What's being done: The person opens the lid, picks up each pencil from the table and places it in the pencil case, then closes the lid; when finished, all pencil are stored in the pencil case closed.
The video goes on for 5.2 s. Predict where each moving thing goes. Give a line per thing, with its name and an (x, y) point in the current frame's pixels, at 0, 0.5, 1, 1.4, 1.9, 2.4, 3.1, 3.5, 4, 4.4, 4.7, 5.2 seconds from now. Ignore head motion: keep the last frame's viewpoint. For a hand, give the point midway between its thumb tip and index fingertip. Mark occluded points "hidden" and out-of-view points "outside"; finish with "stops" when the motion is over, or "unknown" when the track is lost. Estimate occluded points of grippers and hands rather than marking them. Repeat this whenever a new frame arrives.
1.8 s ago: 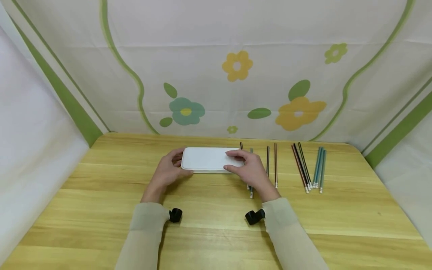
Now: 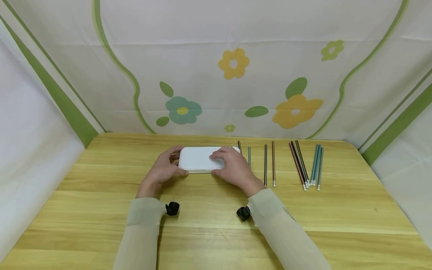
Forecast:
right hand: (210, 165) (210, 165) (210, 165) (211, 165) (211, 168) (209, 169) (205, 164) (213, 167) (226, 163) (227, 162) (229, 158) (233, 143)

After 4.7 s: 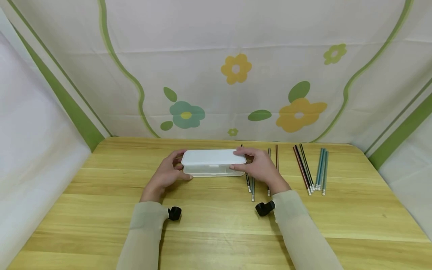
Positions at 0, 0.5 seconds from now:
right hand: (232, 161) (236, 147)

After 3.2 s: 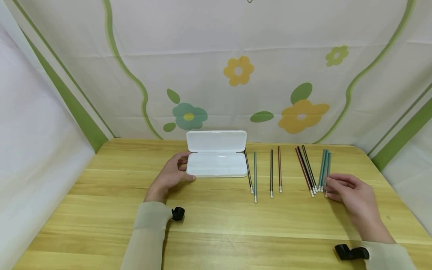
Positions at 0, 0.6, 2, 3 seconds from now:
teal pencil: (329, 174) (329, 174) (332, 172) (296, 151)
right hand: (329, 179) (331, 188) (337, 189) (313, 174)

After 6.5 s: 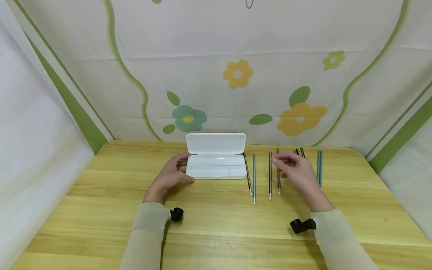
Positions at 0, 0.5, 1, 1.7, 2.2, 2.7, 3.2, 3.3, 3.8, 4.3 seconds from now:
teal pencil: (321, 172) (321, 172) (321, 172) (321, 172) (318, 173) (322, 165) (302, 152) (298, 150) (273, 149) (253, 153)
right hand: (274, 159) (297, 168) (315, 182) (323, 187) (322, 190) (326, 182) (312, 173) (310, 172) (291, 169) (275, 167)

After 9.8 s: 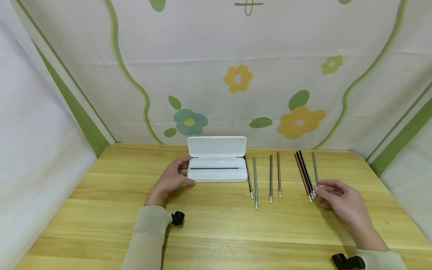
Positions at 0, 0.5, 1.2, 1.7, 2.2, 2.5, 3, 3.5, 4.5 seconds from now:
teal pencil: (316, 173) (316, 173) (316, 175) (309, 171) (308, 166) (298, 163) (288, 160) (272, 158) (239, 160)
right hand: (316, 187) (320, 194) (319, 193) (320, 195) (325, 189) (322, 187) (314, 180) (302, 172) (269, 163)

